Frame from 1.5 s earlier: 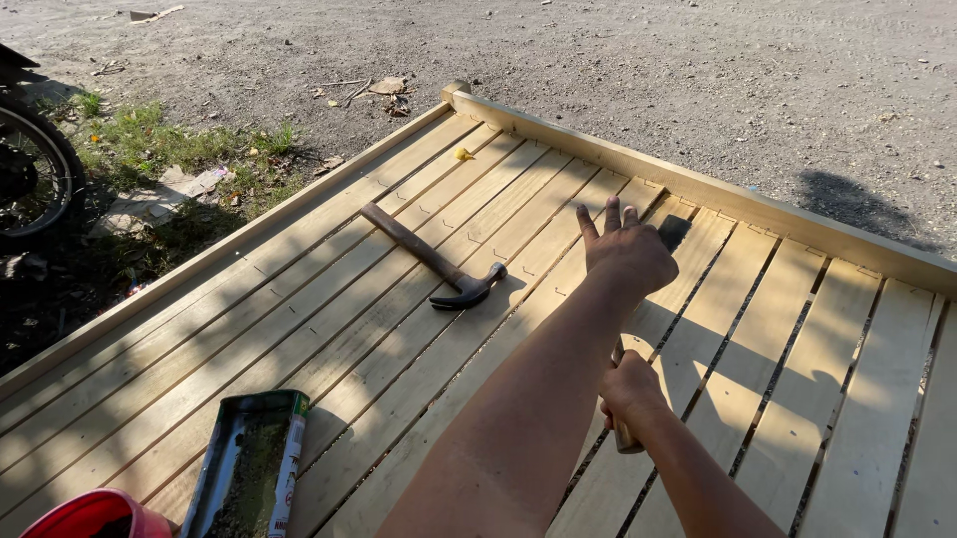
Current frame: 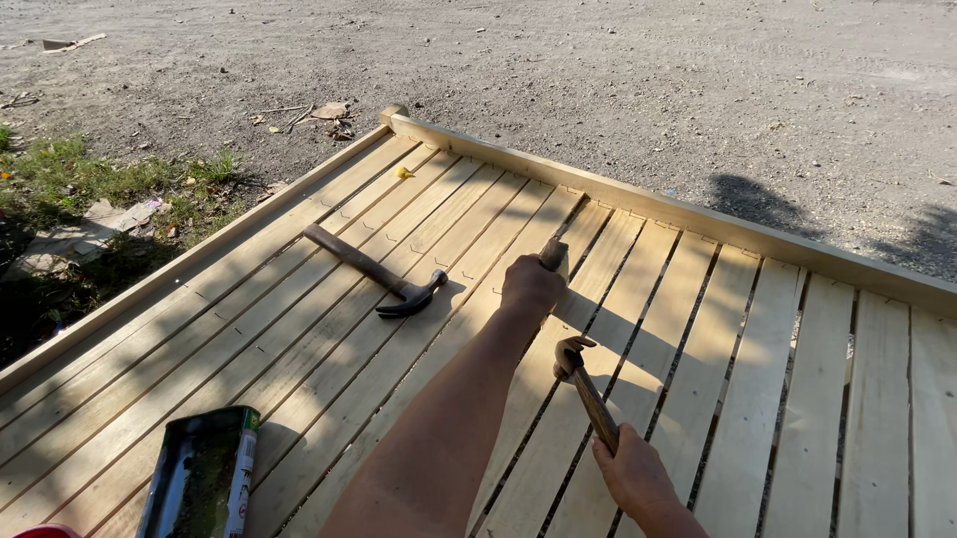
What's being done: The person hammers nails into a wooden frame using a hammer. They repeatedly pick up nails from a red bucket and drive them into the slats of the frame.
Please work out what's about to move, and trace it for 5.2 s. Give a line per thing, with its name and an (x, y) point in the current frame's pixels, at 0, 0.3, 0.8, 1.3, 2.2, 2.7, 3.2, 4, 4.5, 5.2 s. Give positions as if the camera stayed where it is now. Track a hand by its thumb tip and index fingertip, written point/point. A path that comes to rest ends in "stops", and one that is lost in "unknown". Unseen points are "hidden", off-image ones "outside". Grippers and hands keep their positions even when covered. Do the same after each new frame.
claw hammer with glossy amber-brown wooden handle: (592, 403) (596, 407) (601, 402) (598, 396) (581, 278) (567, 262) (560, 247) (553, 249) (552, 258) (597, 307)
flat cleaver-like blade tool with dark end: (549, 262) (539, 272) (516, 250) (499, 246) (520, 259) (527, 250) (530, 244) (530, 242) (529, 255) (511, 282)
left hand: (555, 276)/(548, 270) (550, 288)/(535, 283) (524, 247)/(506, 242) (509, 240)/(490, 237) (528, 268)/(515, 258) (531, 262)/(521, 258) (538, 245)/(524, 242) (545, 248)/(524, 240) (520, 300)/(491, 253) (507, 303)/(477, 264)
right hand: (592, 438)/(613, 446) (593, 441)/(615, 458) (598, 437)/(619, 456) (595, 428)/(618, 448) (561, 313)/(579, 330) (555, 295)/(578, 309) (550, 284)/(574, 291) (546, 282)/(572, 294) (550, 289)/(578, 300) (597, 338)/(616, 349)

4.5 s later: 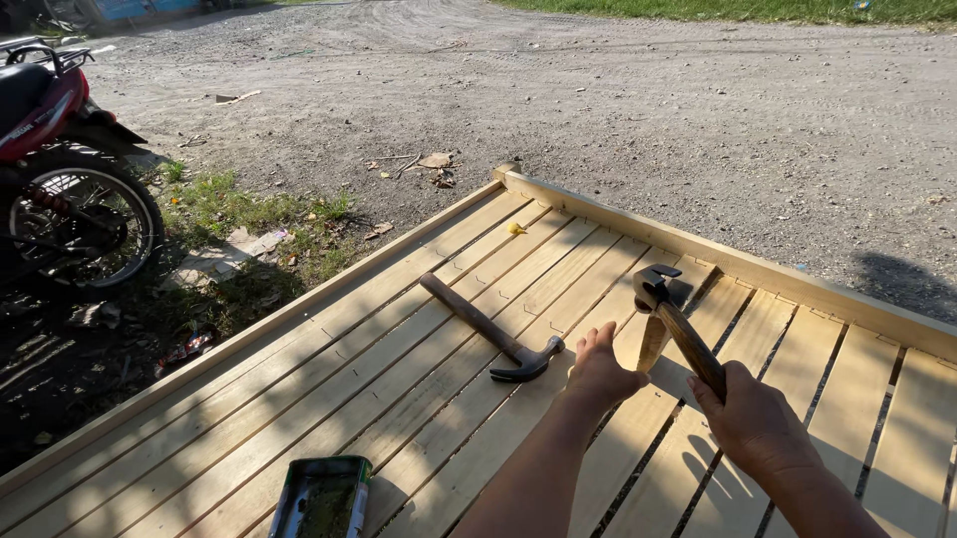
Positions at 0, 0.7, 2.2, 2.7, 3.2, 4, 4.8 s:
claw hammer with glossy amber-brown wooden handle: (689, 344) (732, 402) (731, 339) (681, 404) (673, 420) (670, 412) (672, 392)
flat cleaver-like blade tool with dark end: (655, 333) (641, 365) (665, 317) stops
left hand: (642, 382)/(610, 325) (631, 386)/(599, 337) (677, 355)/(643, 301) (623, 376)/(585, 325) (612, 382)/(579, 334) (591, 375)/(563, 330) (592, 382)/(576, 330)
right hand: (688, 380)/(719, 395) (733, 440)/(755, 455) (717, 373)/(741, 393) (677, 437)/(703, 462) (668, 451)/(693, 474) (660, 436)/(685, 462) (662, 417)/(690, 438)

